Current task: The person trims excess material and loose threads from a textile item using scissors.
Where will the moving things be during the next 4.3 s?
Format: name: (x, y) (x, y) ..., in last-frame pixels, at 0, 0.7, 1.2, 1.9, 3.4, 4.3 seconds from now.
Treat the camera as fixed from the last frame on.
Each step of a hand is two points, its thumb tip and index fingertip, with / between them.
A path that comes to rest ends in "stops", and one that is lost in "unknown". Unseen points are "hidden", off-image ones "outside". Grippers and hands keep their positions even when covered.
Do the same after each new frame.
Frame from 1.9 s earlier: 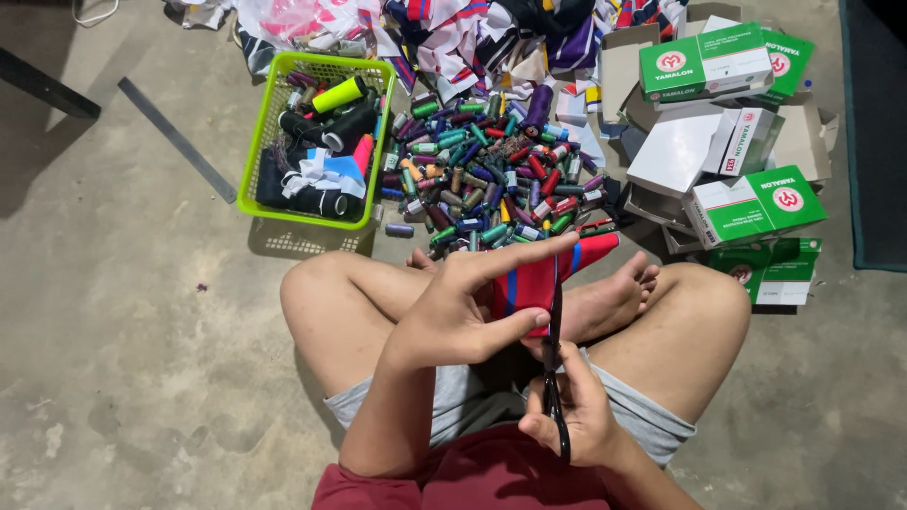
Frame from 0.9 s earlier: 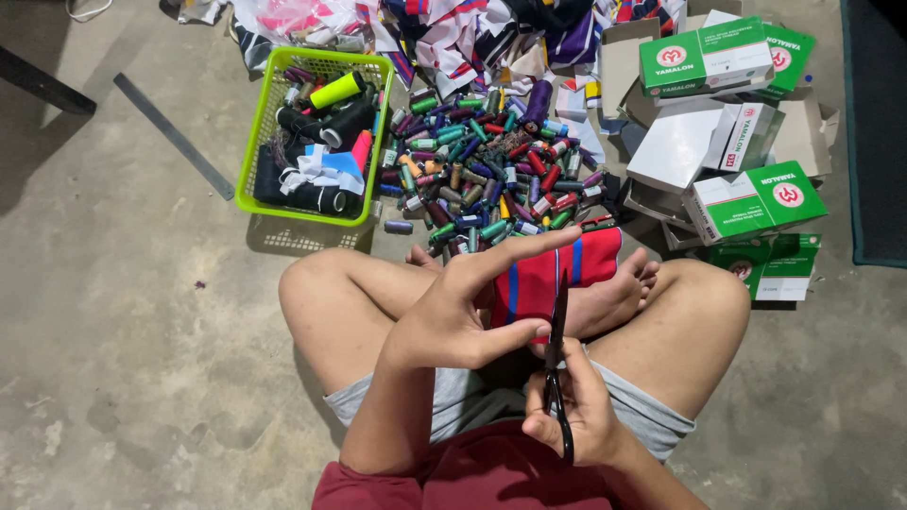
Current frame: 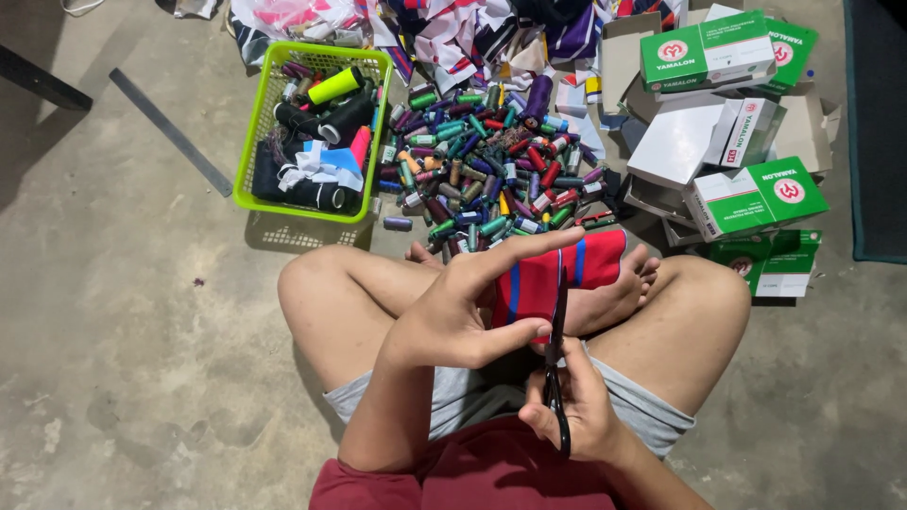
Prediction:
black scissors: (554, 360) (536, 339) (537, 291) (538, 327) (545, 351) (547, 356)
red fabric piece with blue stripes: (550, 276) (526, 271) (521, 200) (520, 233) (534, 261) (539, 268)
left hand: (552, 324)/(570, 234) (530, 273)/(542, 236) (522, 199)/(533, 172) (533, 243)/(544, 193) (540, 298)/(542, 208) (543, 308)/(544, 215)
right hand: (521, 410)/(529, 349) (508, 370)/(514, 320) (512, 324)/(517, 273) (514, 377)/(517, 308) (512, 401)/(519, 344) (513, 399)/(518, 344)

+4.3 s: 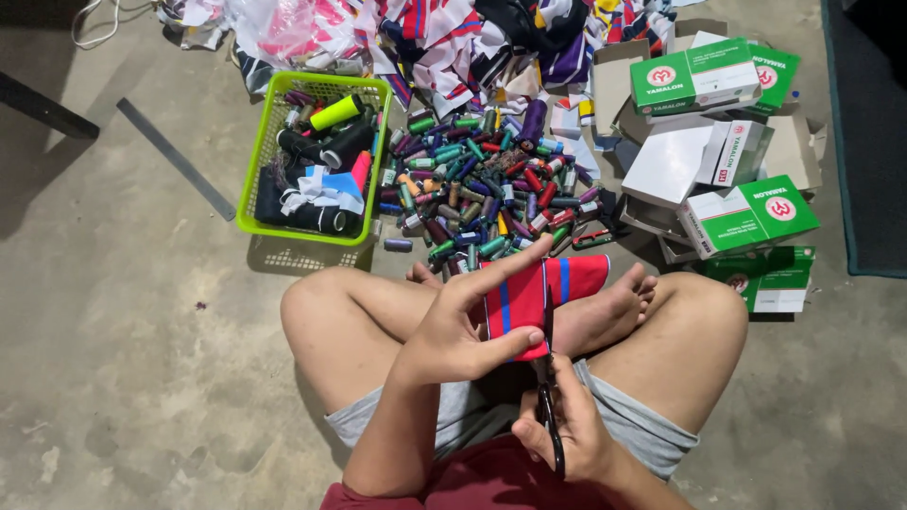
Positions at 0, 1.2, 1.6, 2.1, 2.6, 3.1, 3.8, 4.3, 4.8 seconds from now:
red fabric piece with blue stripes: (537, 295) (541, 303) (532, 300) (515, 292) (519, 289) (524, 299) (529, 303) stops
left hand: (542, 334)/(541, 242) (543, 337)/(551, 250) (535, 301)/(550, 262) (516, 310)/(543, 247) (523, 309)/(532, 231) (522, 328)/(536, 247) (523, 339)/(532, 255) (523, 339)/(524, 238) (524, 338)/(523, 236)
right hand: (514, 423)/(518, 367) (515, 414)/(528, 390) (514, 421)/(519, 370) stops

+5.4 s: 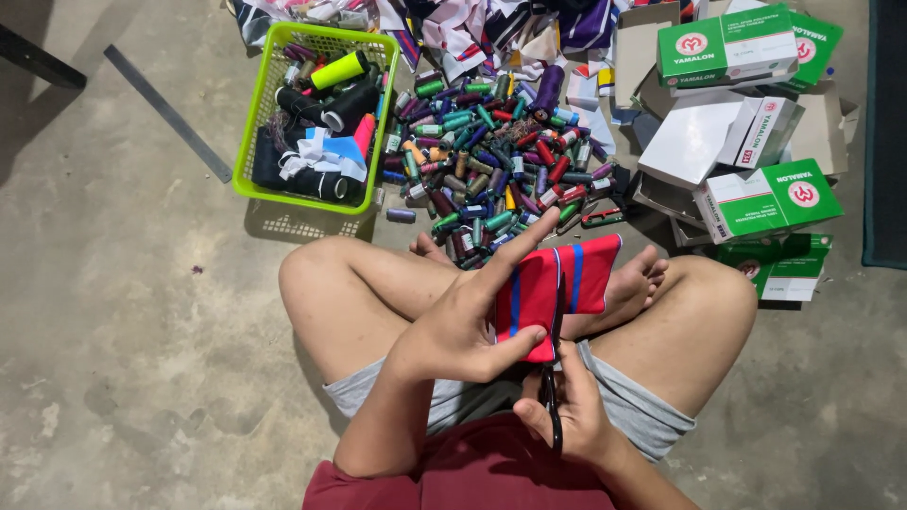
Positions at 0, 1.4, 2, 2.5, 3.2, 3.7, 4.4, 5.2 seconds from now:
black scissors: (553, 361) (551, 364) (562, 353) (572, 330) (552, 334) (578, 295) (571, 303) (582, 298)
red fabric piece with blue stripes: (550, 290) (548, 297) (569, 272) (589, 236) (539, 203) (528, 158) (538, 166) (549, 174)
left hand: (541, 327)/(546, 221) (536, 335)/(548, 226) (560, 307)/(570, 190) (582, 233)/(629, 202) (545, 224)/(575, 179) (546, 175)/(558, 145) (552, 178)/(550, 98) (533, 206)/(547, 94)
right hand: (517, 402)/(521, 354) (511, 398)/(522, 360) (519, 394)/(540, 333) (526, 388)/(556, 318) (517, 392)/(526, 310) (559, 354)/(556, 272) (557, 366)/(547, 282) (576, 334)/(545, 284)

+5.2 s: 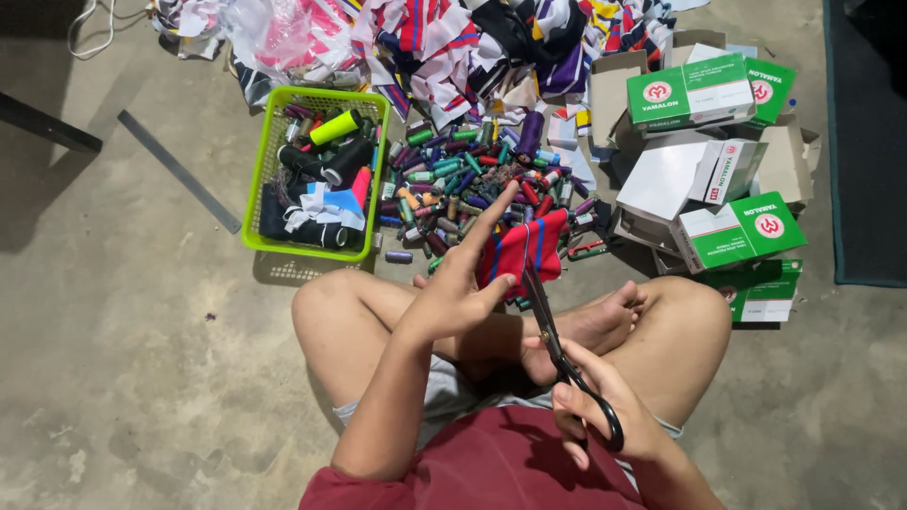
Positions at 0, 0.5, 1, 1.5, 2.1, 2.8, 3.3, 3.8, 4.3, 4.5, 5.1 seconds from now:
black scissors: (557, 354) (523, 329) (534, 299) (560, 266) (559, 269) (551, 256) (576, 212) (571, 235) (578, 276) (663, 245) (548, 317)
red fabric piece with blue stripes: (520, 252) (499, 254) (517, 275) (505, 282) (510, 282) (521, 283) (514, 200) (510, 259) (513, 291) (501, 275) (508, 276)
left hand: (509, 278)/(514, 187) (491, 274)/(480, 205) (524, 297)/(530, 249) (296, 311)/(307, 324) (325, 280)/(295, 267) (513, 266)/(511, 279) (507, 191)/(492, 212) (495, 234)/(507, 240) (501, 281)/(520, 269) (498, 273)/(508, 256) (503, 268)/(517, 242)
right hand: (551, 390)/(526, 339) (511, 355)/(504, 323) (511, 285)/(523, 258) (535, 284)/(557, 256) (536, 280)/(563, 253) (529, 271)/(555, 236) (544, 232)/(585, 191) (542, 263)/(575, 220) (575, 301)/(561, 259) (628, 247)/(670, 213) (546, 332)/(533, 297)

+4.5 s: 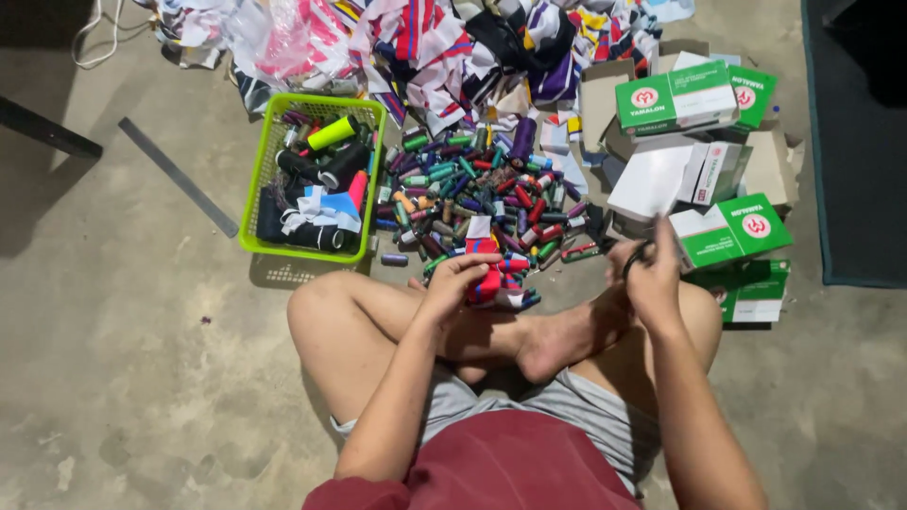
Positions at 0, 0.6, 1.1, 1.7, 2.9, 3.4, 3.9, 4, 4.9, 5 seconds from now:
black scissors: (649, 241) (537, 311) (532, 327) stops
red fabric piece with blue stripes: (492, 272) (497, 270) (497, 228) (508, 255) (523, 263) stops
left hand: (488, 269)/(498, 253) (493, 263)/(505, 237) (504, 237)/(505, 206) (514, 262)/(517, 217) (529, 291)/(529, 226) stops
right hand: (616, 244)/(656, 210) (535, 325)/(522, 292) (533, 375)/(520, 311) (524, 379)/(525, 311) (515, 384)/(528, 315) (513, 379)/(533, 316) (513, 381)/(534, 318) (511, 378)/(531, 315) stops

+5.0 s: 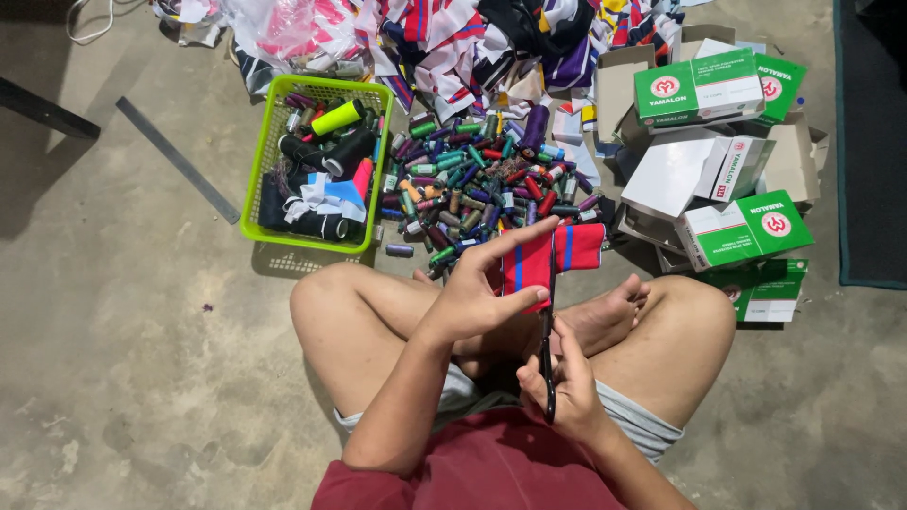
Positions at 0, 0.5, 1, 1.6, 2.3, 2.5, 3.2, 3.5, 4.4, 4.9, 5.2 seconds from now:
black scissors: (547, 333) (547, 342) (547, 420) outside outside outside (550, 421) (553, 376) (547, 335) stops
red fabric piece with blue stripes: (546, 259) (546, 273) (549, 381) outside outside outside (543, 412) (544, 346) (522, 243) (529, 259) (531, 267)
left hand: (547, 290)/(552, 221) (549, 303)/(553, 233) (554, 415)/(553, 333) outside outside outside (548, 437)/(552, 360) (552, 371)/(555, 294) (530, 262)/(532, 211) (537, 284)/(534, 217) (542, 294)/(539, 225)
right hand: (522, 371)/(543, 312) (521, 384)/(544, 322) (518, 468)/(545, 386) outside/(563, 500) outside/(596, 509) outside/(585, 498) (542, 448)/(543, 399) (544, 417)/(546, 361) (539, 380)/(542, 314) (532, 369)/(538, 307) (530, 373)/(537, 309)

